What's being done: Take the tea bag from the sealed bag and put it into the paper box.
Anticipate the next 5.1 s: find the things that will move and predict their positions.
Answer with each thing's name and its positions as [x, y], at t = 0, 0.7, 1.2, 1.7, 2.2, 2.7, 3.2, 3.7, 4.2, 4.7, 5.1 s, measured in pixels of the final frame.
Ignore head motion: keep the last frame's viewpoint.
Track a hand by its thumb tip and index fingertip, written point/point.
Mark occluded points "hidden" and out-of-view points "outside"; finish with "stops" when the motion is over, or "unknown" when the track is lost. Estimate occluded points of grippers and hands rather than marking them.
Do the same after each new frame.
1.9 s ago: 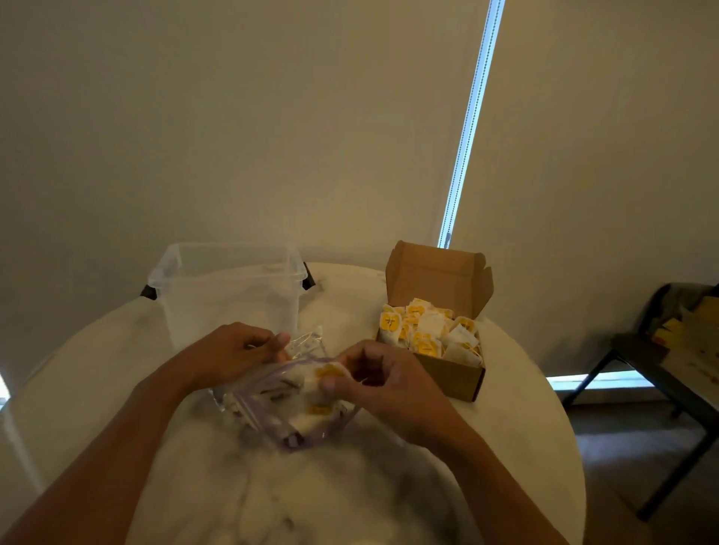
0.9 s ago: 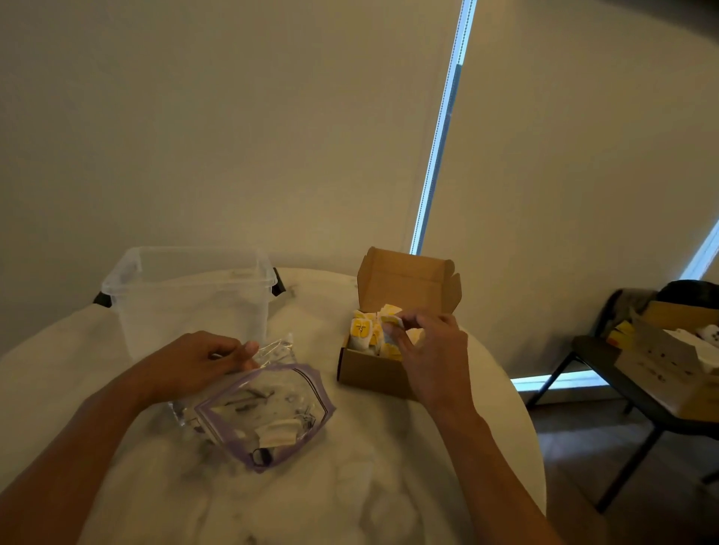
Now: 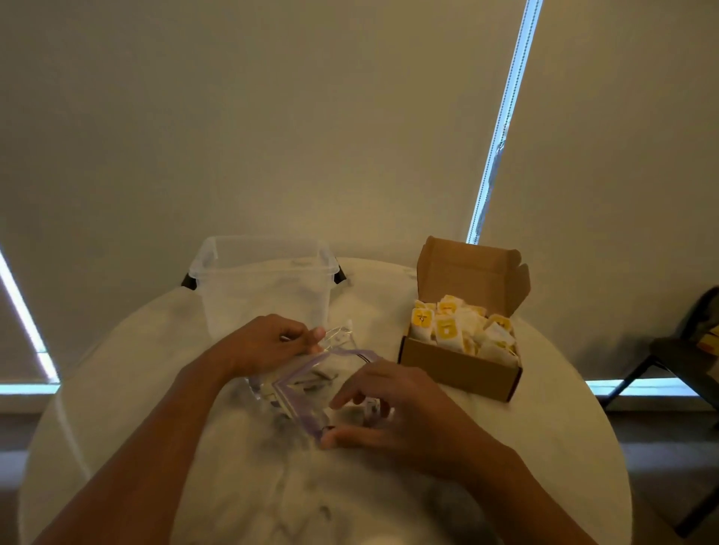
clear zip bag with purple seal: [309, 388] [331, 389] [325, 391] [325, 390] [326, 390] [308, 386] [296, 382] [320, 394] [320, 393] [320, 384] [320, 383]
white tea bag with yellow tag: hidden [398, 352] [460, 310] [421, 317] [424, 323] [430, 326] stops
white tea bag with yellow tag: hidden hidden hidden hidden hidden hidden hidden [366, 359] [379, 363] [488, 305] [487, 339]
left hand: [321, 328]/[308, 357] [322, 327]/[321, 355] [320, 329]/[317, 354] [319, 329]/[313, 356] [319, 329]/[313, 357] [320, 325]/[315, 353] [320, 327]/[322, 356] [317, 314]/[324, 344] [324, 347]/[323, 342] [326, 331]/[326, 333] [327, 328]/[326, 331]
right hand: [329, 436]/[335, 405] [408, 348]/[401, 322] [477, 310]/[478, 302] [430, 318]/[424, 310] [439, 326]/[431, 319] [349, 408]/[328, 392] [312, 414]/[293, 391] [388, 352]/[384, 336] [391, 353]/[385, 336] [501, 301]/[503, 291] [499, 335]/[491, 322]

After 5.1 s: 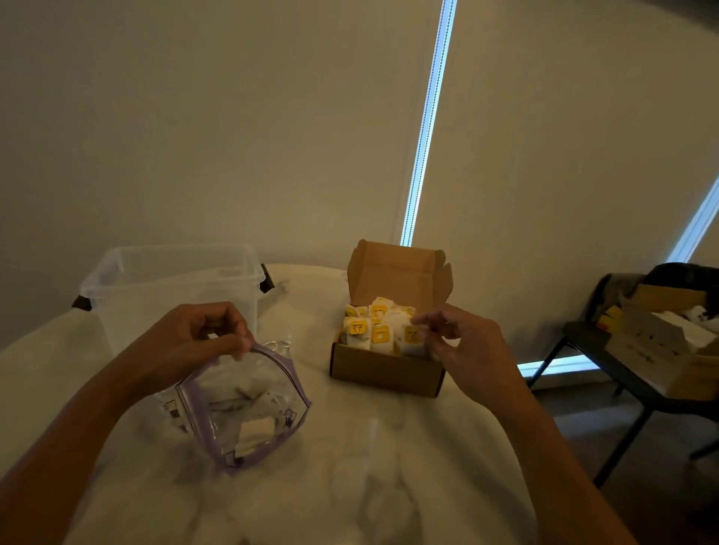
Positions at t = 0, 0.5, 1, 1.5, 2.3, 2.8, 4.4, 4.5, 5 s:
clear zip bag with purple seal: [239, 402] [241, 403] [228, 386] [219, 421] [231, 409] stops
white tea bag with yellow tag: hidden hidden hidden [229, 392] [339, 346] [411, 317] [411, 326] [418, 327] [415, 342]
left hand: [246, 342]/[246, 346] [244, 345]/[240, 347] [233, 339]/[246, 353] [220, 311]/[236, 355] [227, 317]/[245, 356] [228, 322]/[247, 358] [234, 318]/[249, 350] [238, 321]/[249, 354] [235, 331]/[246, 363]
right hand: [423, 333]/[415, 322] [368, 348]/[362, 335] [207, 435]/[192, 401] [235, 392]/[233, 376] [338, 336]/[333, 341] [416, 324]/[417, 313] [428, 326]/[422, 312] [429, 330]/[429, 309] [430, 341]/[420, 327]

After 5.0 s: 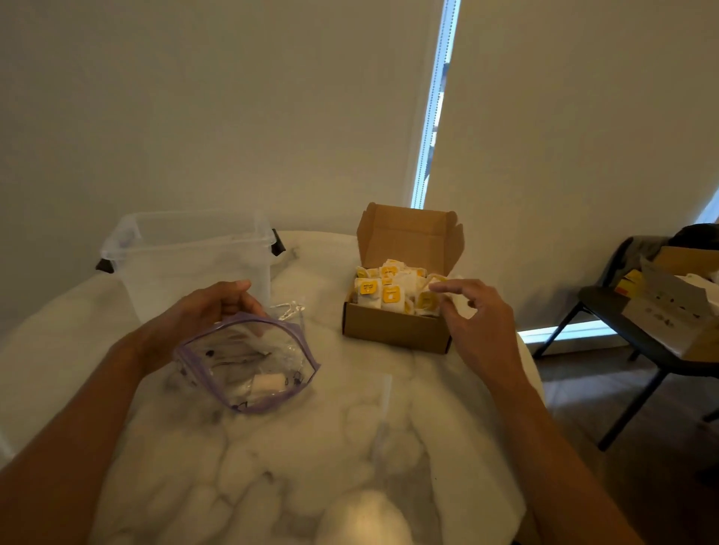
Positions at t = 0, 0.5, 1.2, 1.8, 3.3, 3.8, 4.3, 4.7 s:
clear zip bag with purple seal: [248, 360] [242, 361] [233, 361] [256, 367] [255, 369] [252, 340] [253, 338] [250, 358]
white tea bag with yellow tag: [265, 385] [265, 385] [257, 394] [306, 317] hidden [412, 300] stops
white tea bag with yellow tag: hidden hidden hidden hidden [267, 343] [267, 343] [275, 330] [292, 337]
left hand: [253, 288]/[265, 320] [252, 273]/[269, 314] [253, 274]/[271, 318] [251, 277]/[271, 318] [265, 316]/[280, 313] [273, 298]/[269, 289] [262, 299]/[272, 296] [255, 260]/[286, 301]
right hand: [442, 299]/[433, 285] [283, 364]/[255, 353] [253, 393]/[247, 383] [318, 317]/[308, 296] [355, 313]/[352, 299] [267, 411]/[257, 380] [258, 380]/[259, 368] [264, 392]/[268, 346]

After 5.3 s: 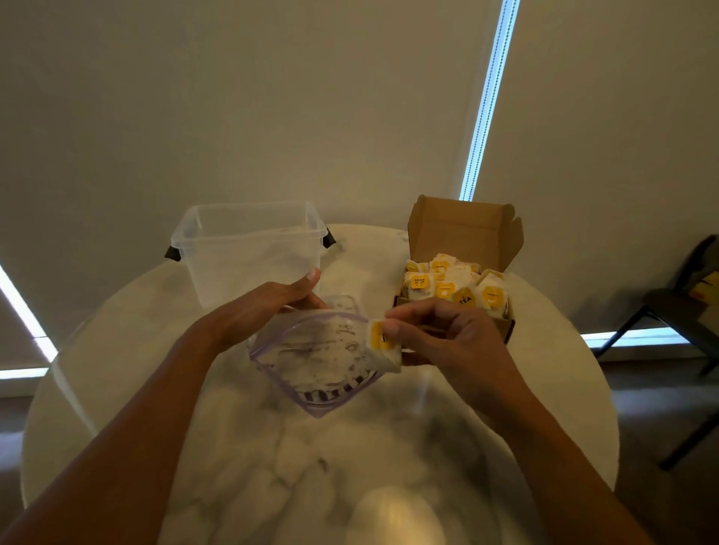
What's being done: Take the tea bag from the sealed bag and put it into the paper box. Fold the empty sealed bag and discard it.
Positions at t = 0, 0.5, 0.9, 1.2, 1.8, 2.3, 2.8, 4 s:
clear zip bag with purple seal: [317, 357] [319, 355] [320, 356] [319, 356] [319, 356] [320, 355] [328, 320] [343, 275]
white tea bag with yellow tag: [383, 343] [467, 260] [448, 277] stops
left hand: [316, 264]/[334, 317] [319, 273]/[331, 324] [320, 273]/[332, 322] [322, 275]/[335, 320] [325, 269]/[334, 322] [326, 264]/[332, 313] [295, 287]/[303, 279] [295, 253]/[294, 239]
right hand: [396, 327]/[393, 315] [479, 248]/[472, 238] [453, 262]/[434, 254] [450, 260]/[445, 249] [479, 288]/[486, 276] [365, 328]/[372, 309] [373, 301]/[385, 284] [393, 293]/[403, 269]

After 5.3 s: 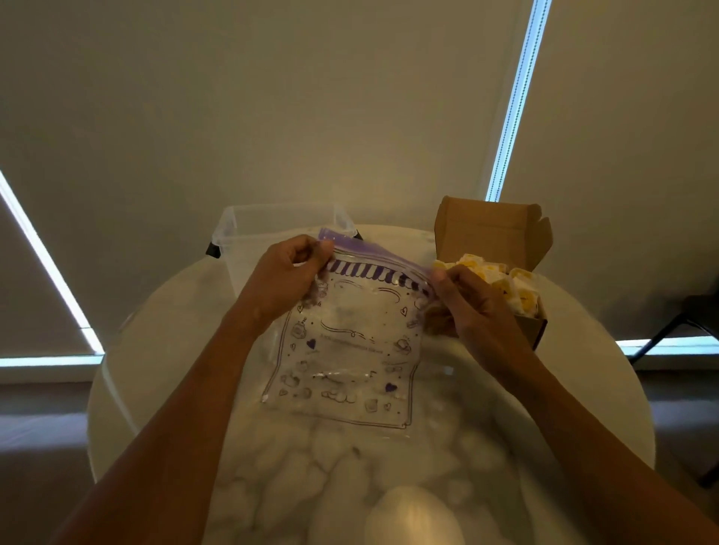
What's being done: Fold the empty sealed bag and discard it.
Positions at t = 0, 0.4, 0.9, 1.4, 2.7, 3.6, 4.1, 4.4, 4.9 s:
clear zip bag with purple seal: [351, 337] [334, 325] [366, 340] [372, 399] [391, 364] [347, 308] [331, 288] [337, 273] [365, 304]
left hand: [327, 242]/[332, 262] [295, 234]/[295, 239] [280, 264]/[272, 241] [344, 261]/[343, 270] [325, 276]/[315, 271] [286, 251]/[288, 251] [262, 241]/[261, 242] [286, 247]/[291, 256] [316, 254]/[310, 263]
right hand: [438, 274]/[430, 287] [401, 238]/[404, 262] [402, 271]/[391, 275] [392, 306]/[386, 309] [410, 276]/[407, 271] [399, 280]/[398, 266] [404, 367]/[388, 333] [398, 299]/[394, 278] [416, 268]/[408, 255]

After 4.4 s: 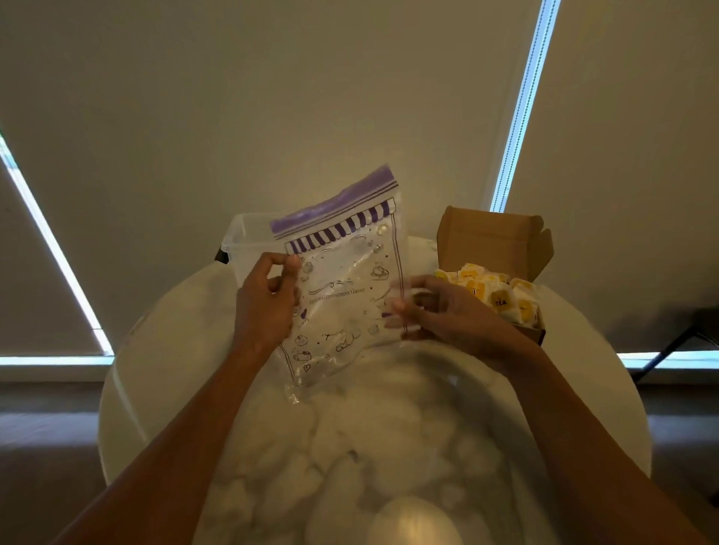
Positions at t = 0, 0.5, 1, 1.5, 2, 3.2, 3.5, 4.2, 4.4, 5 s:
clear zip bag with purple seal: [339, 281] [366, 312] [330, 394] [326, 418] [337, 379] [351, 391] [364, 398] [355, 395] [337, 391] [342, 425]
left hand: [292, 255]/[296, 263] [320, 262]/[314, 270] [338, 309]/[318, 325] [350, 358]/[342, 342] [334, 321]/[343, 305] [333, 320]/[339, 300] [310, 316]/[309, 303] [321, 288]/[325, 270] [313, 278]/[308, 276] [352, 302]/[350, 297]
right hand: [398, 307]/[394, 287] [415, 277]/[409, 265] [391, 280]/[412, 245] [351, 370]/[344, 338] [328, 377]/[352, 325] [355, 353]/[366, 320] [357, 341]/[359, 327] [368, 312]/[368, 303] [370, 307]/[377, 295] [357, 307]/[364, 306]

